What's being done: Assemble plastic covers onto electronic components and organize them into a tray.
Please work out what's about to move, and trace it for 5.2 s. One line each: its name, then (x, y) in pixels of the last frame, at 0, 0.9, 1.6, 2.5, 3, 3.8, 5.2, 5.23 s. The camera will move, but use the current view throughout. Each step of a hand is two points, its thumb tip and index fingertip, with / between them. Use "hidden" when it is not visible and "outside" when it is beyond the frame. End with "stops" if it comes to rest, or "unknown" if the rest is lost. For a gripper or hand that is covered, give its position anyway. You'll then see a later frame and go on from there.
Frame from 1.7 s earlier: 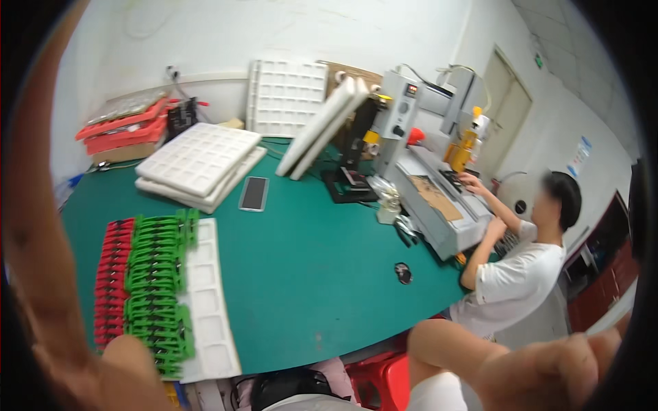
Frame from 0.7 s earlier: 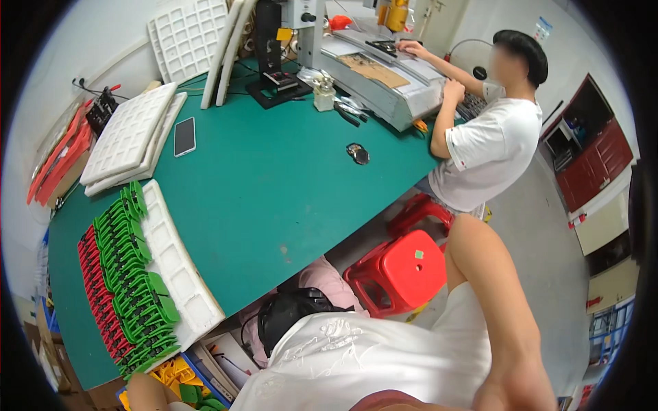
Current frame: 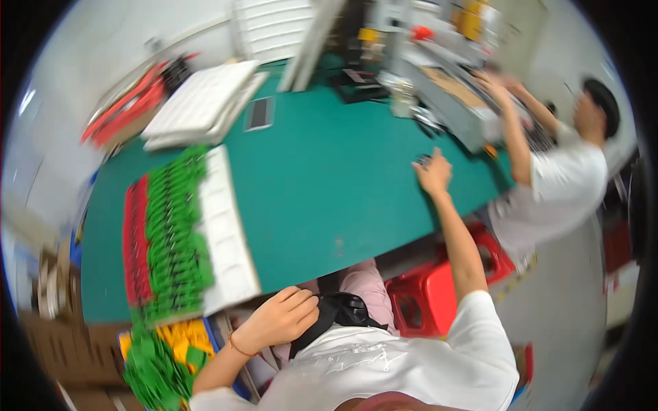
dark round metal components: (425, 162) (316, 200) stops
handful of green plastic covers: hidden (179, 384) (172, 371) (137, 373) (265, 153) (284, 168) stops
handful of green plastic covers: hidden hidden hidden hidden hidden (188, 391) (198, 406) (199, 407)
left hand: (303, 318)/(307, 311) (203, 389)/(145, 390) (191, 383)/(165, 379) (147, 390)/(126, 384) (267, 178)/(251, 149) (153, 350)/(130, 317) outside outside
right hand: (411, 167)/(432, 152) (211, 368)/(155, 355) (186, 361)/(161, 362) (139, 362)/(125, 357) (271, 158)/(260, 145) (207, 251)/(176, 232) (224, 387)/(222, 398) (224, 387)/(223, 398)

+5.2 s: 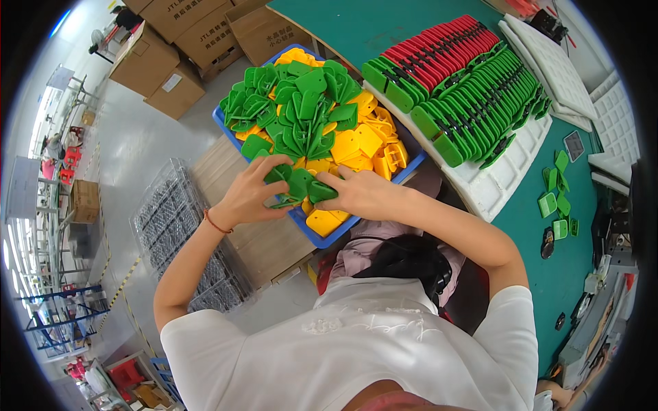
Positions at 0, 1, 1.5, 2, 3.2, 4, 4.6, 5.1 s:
handful of green plastic covers: (299, 186) (309, 187) (318, 181) (575, 165) hidden hidden hidden hidden
left hand: (286, 203)/(291, 188) (292, 204)/(298, 180) (283, 194)/(289, 168) (274, 216)/(295, 209) (241, 160)/(251, 131) (274, 152)/(281, 142) (268, 145)/(269, 133) (271, 153)/(263, 137)
right hand: (342, 205)/(324, 206) (351, 193)/(337, 194) (350, 190)/(328, 183) (572, 187)/(570, 164) (318, 214)/(301, 198) (306, 172)/(284, 137) (297, 165)/(279, 149) (299, 159)/(285, 154)

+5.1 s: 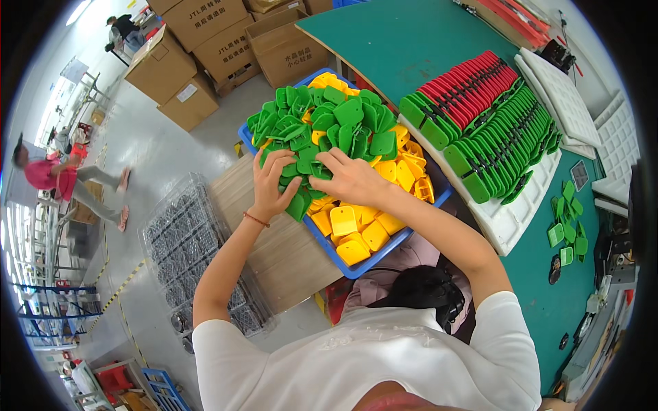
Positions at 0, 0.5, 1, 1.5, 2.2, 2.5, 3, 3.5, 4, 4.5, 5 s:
handful of green plastic covers: (324, 167) (367, 134) (579, 212) hidden hidden hidden hidden hidden hidden hidden hidden
single green plastic cover: (297, 207) (297, 207) (297, 207) (297, 207) (315, 276) (312, 206) hidden hidden hidden hidden hidden
handful of green plastic covers: (283, 167) (297, 166) (289, 168) (287, 171) (278, 175) (266, 182) (271, 197) (546, 204) (574, 248) hidden hidden
left hand: (300, 179)/(293, 162) (301, 173)/(294, 158) (294, 168)/(289, 157) (303, 172)/(291, 160) (295, 170)/(278, 172) (281, 169)/(264, 176) (254, 187)/(250, 186) (558, 191)/(551, 168) (594, 202)/(587, 200) (340, 145)/(372, 94) (328, 195)/(359, 151)
right hand: (329, 187)/(316, 181) (389, 137)/(387, 121) (585, 204)/(589, 200) (410, 282)/(397, 267) (311, 284)/(309, 264) (301, 191)/(300, 178) (263, 209)/(260, 173) (554, 215)/(551, 187) (589, 251)/(583, 247) (451, 185)/(449, 148) (359, 184)/(366, 139)

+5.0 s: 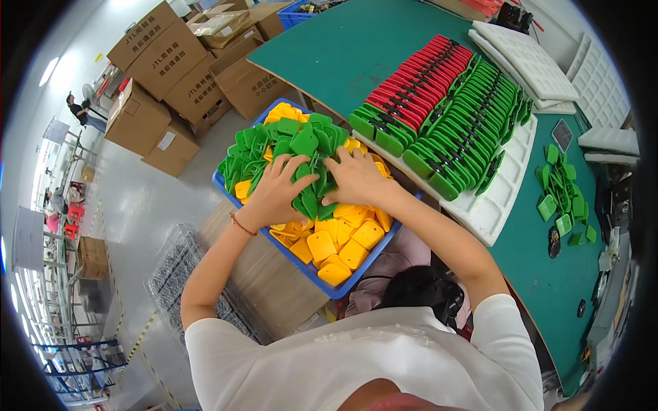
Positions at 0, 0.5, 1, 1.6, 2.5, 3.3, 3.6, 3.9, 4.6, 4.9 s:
handful of green plastic covers: (314, 185) (312, 192) (297, 180) (495, 146) hidden hidden hidden hidden hidden hidden
small bunch of green plastic covers: hidden hidden hidden hidden hidden (297, 193) (293, 198) (329, 215) (314, 235) (292, 206)
small bunch of green plastic covers: hidden hidden hidden hidden hidden hidden hidden (254, 182) (235, 210) (216, 240)
left hand: (302, 221)/(320, 175) (298, 218)/(307, 199) (281, 197)/(273, 180) (477, 126)/(473, 113) (515, 135)/(523, 121) (281, 199)/(307, 151) (278, 183)/(275, 170) (262, 184)/(255, 170) (252, 202)/(240, 182) (225, 242)/(211, 217)
right hand: (329, 204)/(328, 159) (322, 206)/(316, 173) (325, 199)/(318, 170) (525, 173)/(502, 142) (577, 206)/(585, 188) (305, 209)/(294, 190) (299, 198)/(292, 196) (307, 195)/(310, 210) (330, 248)/(307, 222) (303, 217)/(280, 194)

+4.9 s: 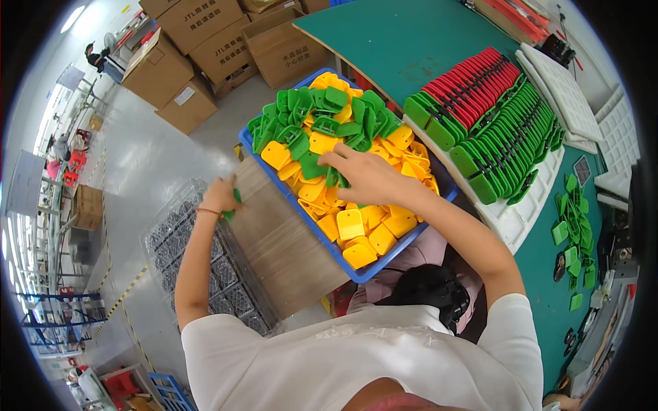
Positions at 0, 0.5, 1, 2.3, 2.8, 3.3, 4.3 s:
small bunch of green plastic covers: (335, 178) (306, 164) (302, 176) (583, 248) (591, 271) hidden hidden
small bunch of green plastic covers: (232, 201) (239, 180) (257, 150) (569, 193) (594, 218) hidden hidden
handful of green plastic covers: hidden hidden hidden hidden hidden (378, 124) (344, 137)
left hand: (242, 205)/(231, 176) (244, 158)/(235, 159) (283, 134)/(260, 141) (580, 180)/(574, 193) (600, 225)/(591, 211) (359, 160)/(370, 129) (312, 127)/(312, 119)
right hand: (345, 191)/(325, 162) (307, 177)/(300, 152) (298, 177)/(297, 151) (591, 240)/(587, 222) (601, 267)/(597, 263) (488, 172)/(486, 143) (359, 158)/(349, 138)

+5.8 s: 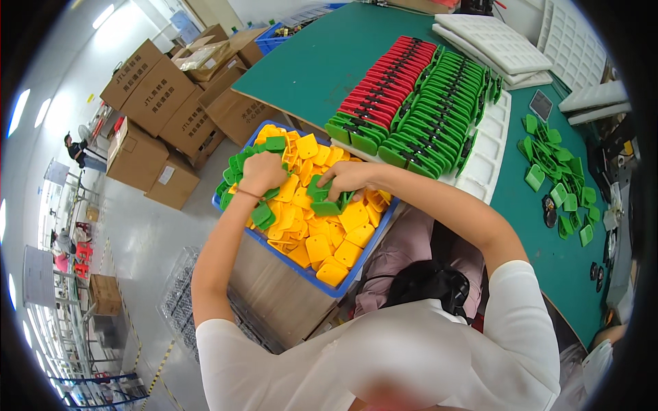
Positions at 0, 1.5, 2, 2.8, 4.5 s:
handful of green plastic covers: (239, 170) (239, 170) (239, 170) (256, 171) (600, 179)
left hand: (282, 173)/(273, 172) (448, 107)/(454, 89) (254, 194)/(228, 153) (269, 194)/(260, 165) (582, 185)/(587, 156)
right hand: (332, 204)/(324, 190) (570, 152)/(577, 127) (302, 166)/(272, 127) (291, 180)/(270, 159) (588, 185)/(594, 183)

